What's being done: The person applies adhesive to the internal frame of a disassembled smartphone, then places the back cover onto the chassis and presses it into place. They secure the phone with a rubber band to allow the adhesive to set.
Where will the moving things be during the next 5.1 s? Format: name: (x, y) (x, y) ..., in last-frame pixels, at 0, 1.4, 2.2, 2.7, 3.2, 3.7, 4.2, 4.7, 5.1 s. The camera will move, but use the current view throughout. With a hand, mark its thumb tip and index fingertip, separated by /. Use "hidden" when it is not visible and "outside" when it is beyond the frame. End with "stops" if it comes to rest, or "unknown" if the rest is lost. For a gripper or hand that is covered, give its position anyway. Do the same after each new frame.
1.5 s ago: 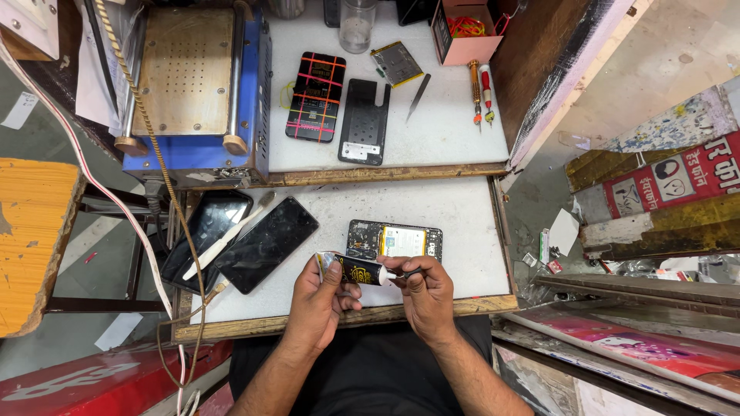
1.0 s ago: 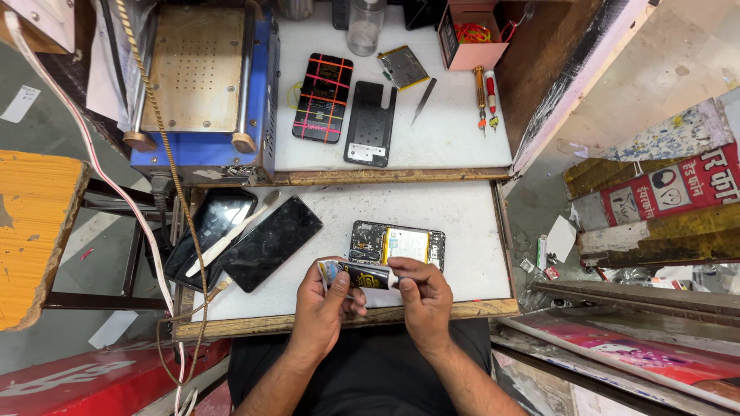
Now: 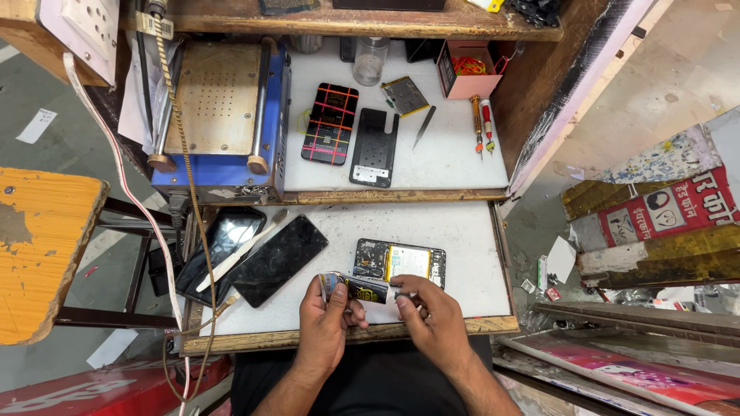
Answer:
black and yellow adhesive tube: (361, 289) (362, 295) (363, 296) (364, 300) (444, 205) (484, 140) stops
small black tube cap: (407, 296) hidden hidden hidden (470, 223) (486, 173) stops
left hand: (341, 284)/(346, 287) (344, 290)/(353, 288) (345, 294)/(354, 289) (344, 296)/(353, 288) (350, 297)/(342, 268) (361, 301)/(368, 293) (300, 281)/(296, 266) (250, 260)/(246, 245) (262, 253)/(258, 241)
right hand: (402, 295)/(401, 290) (404, 296)/(396, 295) (403, 293)/(398, 316) (402, 292)/(396, 324) (446, 221)/(457, 201) (463, 308)/(464, 303) (510, 402)/(510, 394) outside (599, 387)/(603, 370)

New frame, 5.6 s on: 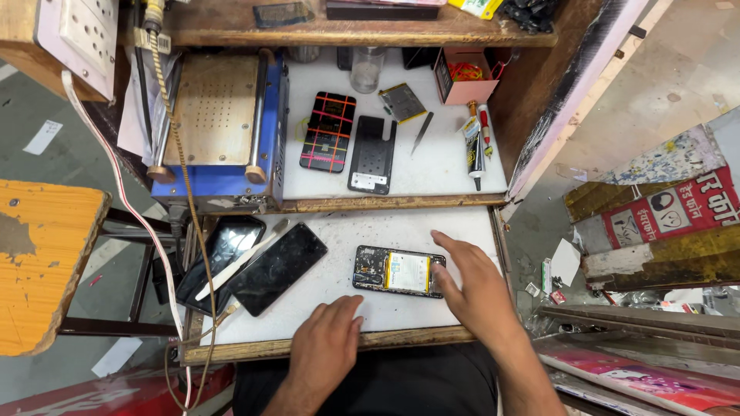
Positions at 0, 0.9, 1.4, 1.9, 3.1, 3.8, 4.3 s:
black and yellow adhesive tube: (474, 150) (474, 150) (474, 150) (474, 150) (378, 259) (349, 250) (304, 294)
small black tube cap: (478, 183) (478, 183) (478, 183) (478, 183) (421, 258) (412, 236) (451, 210)
open smartphone chassis with exposed battery: (399, 273) (395, 260) (389, 278) (384, 276) stops
left hand: (358, 321)/(355, 300) (400, 293)/(370, 236) (362, 311)/(384, 255) (351, 298)/(343, 264) (358, 264)/(360, 243) (337, 262)/(338, 253) (292, 307)/(287, 293)
right hand: (437, 268)/(438, 236) (449, 283)/(442, 272) (456, 280)/(451, 269) (456, 264)/(457, 249) (399, 262)/(389, 245) (415, 240)/(413, 234) (453, 215)/(456, 210)

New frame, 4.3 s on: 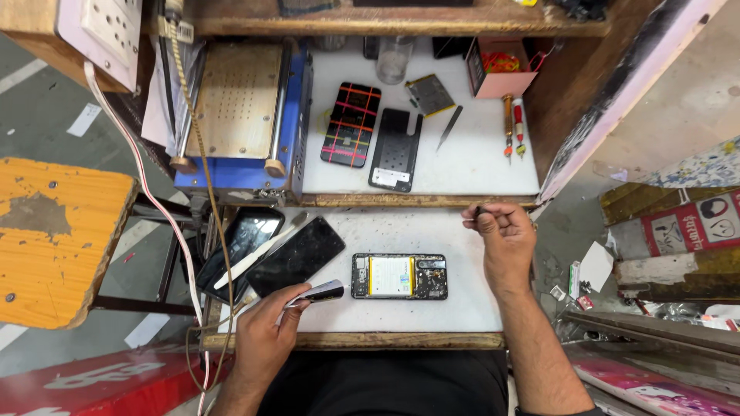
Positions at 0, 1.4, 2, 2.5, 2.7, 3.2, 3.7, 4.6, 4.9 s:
black and yellow adhesive tube: (319, 294) (323, 287) (326, 268) (335, 255) (356, 256) (359, 254) (360, 253) (385, 249) (394, 250)
small black tube cap: (480, 211) (480, 203) (486, 200) stops
left hand: (306, 299)/(302, 284) (312, 292)/(307, 278) (314, 274)/(310, 260) (320, 262)/(316, 249) (342, 259)/(337, 246) (346, 254)/(340, 244) (345, 254)/(341, 242) (371, 249)/(367, 240) (380, 248)/(376, 238)
right hand: (480, 214)/(484, 208) (476, 207)/(475, 196) (482, 206)/(481, 190) (487, 205)/(486, 187) stops

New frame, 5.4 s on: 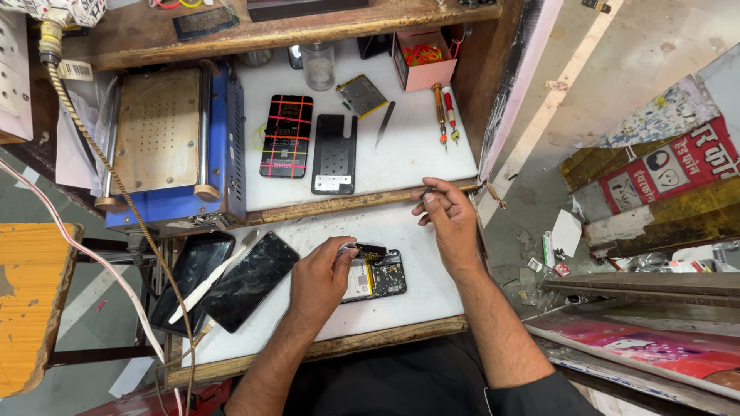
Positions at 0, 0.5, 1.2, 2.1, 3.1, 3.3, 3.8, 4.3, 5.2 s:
black and yellow adhesive tube: (365, 250) (354, 233) (341, 229) (343, 231) (349, 233) (349, 235) (351, 236) (410, 174) (413, 152)
small black tube cap: (429, 191) (420, 198) (398, 218) (398, 222) (395, 225) (392, 229) (394, 231) (447, 194) (454, 145)
left hand: (355, 251)/(351, 241) (343, 231)/(345, 223) (327, 229)/(333, 221) (329, 231)/(334, 223) (335, 239)/(339, 226) (334, 240)/(338, 227) (336, 240)/(338, 224) (195, 244)/(252, 250) (319, 255)/(366, 262)
right hand: (429, 196)/(425, 182) (420, 199)/(416, 189) (402, 219)/(398, 216) (402, 221)/(398, 216) (394, 228)/(390, 225) (392, 228)/(387, 228) (382, 243)/(379, 221) (427, 190)/(433, 177) (420, 232)/(368, 214)

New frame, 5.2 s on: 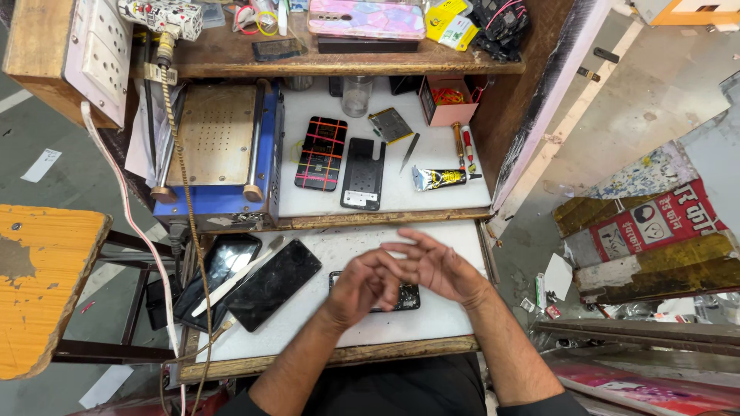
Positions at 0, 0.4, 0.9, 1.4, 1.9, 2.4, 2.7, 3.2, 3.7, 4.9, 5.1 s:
blue phone back cover with black inner side: (363, 174) (363, 174) (365, 172) (392, 213) (400, 225) (342, 178) (341, 178) (343, 179) (346, 181) stops
left hand: (357, 261)/(395, 274) (368, 203)/(364, 197) (378, 215)/(361, 194) (355, 228)/(356, 219) (384, 258)/(379, 218) (340, 218)/(339, 195) (339, 218)/(341, 197) (340, 218)/(342, 198) (342, 221)/(342, 200) (343, 221)/(342, 199) (350, 223)/(344, 198)
right hand: (450, 249)/(397, 231) (458, 216)/(429, 221) (428, 227)/(419, 229) (429, 235)/(428, 221) (426, 242)/(420, 245) (437, 282)/(408, 267) (439, 281)/(415, 268) (443, 284)/(418, 268) (443, 285)/(420, 268) (446, 318)/(423, 302) (447, 324)/(424, 303)

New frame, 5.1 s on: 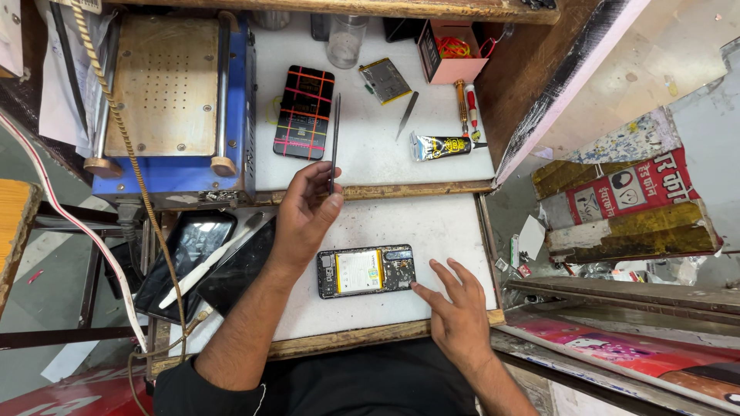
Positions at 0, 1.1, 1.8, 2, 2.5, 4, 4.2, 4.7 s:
black and yellow adhesive tube: (442, 147) (451, 156) (360, 300) (370, 296) (392, 275) (391, 265) (391, 267) (351, 291)
small black tube cap: (480, 144) (487, 154) (400, 295) (410, 286) (451, 253) (461, 255) stops
blue phone back cover with black inner side: (335, 143) (350, 158) stops
left hand: (340, 197)/(331, 165) (428, 160)/(427, 139) (337, 311)/(334, 292) (356, 311)/(359, 293) (376, 282)/(378, 265) (375, 270)/(379, 255) (378, 272)/(378, 258) (336, 300)/(337, 282)
right hand: (439, 301)/(417, 280) (468, 291)/(471, 284) (397, 297)/(393, 284) (405, 290)/(401, 280) (448, 260)/(452, 250) (451, 260)/(454, 251) stops

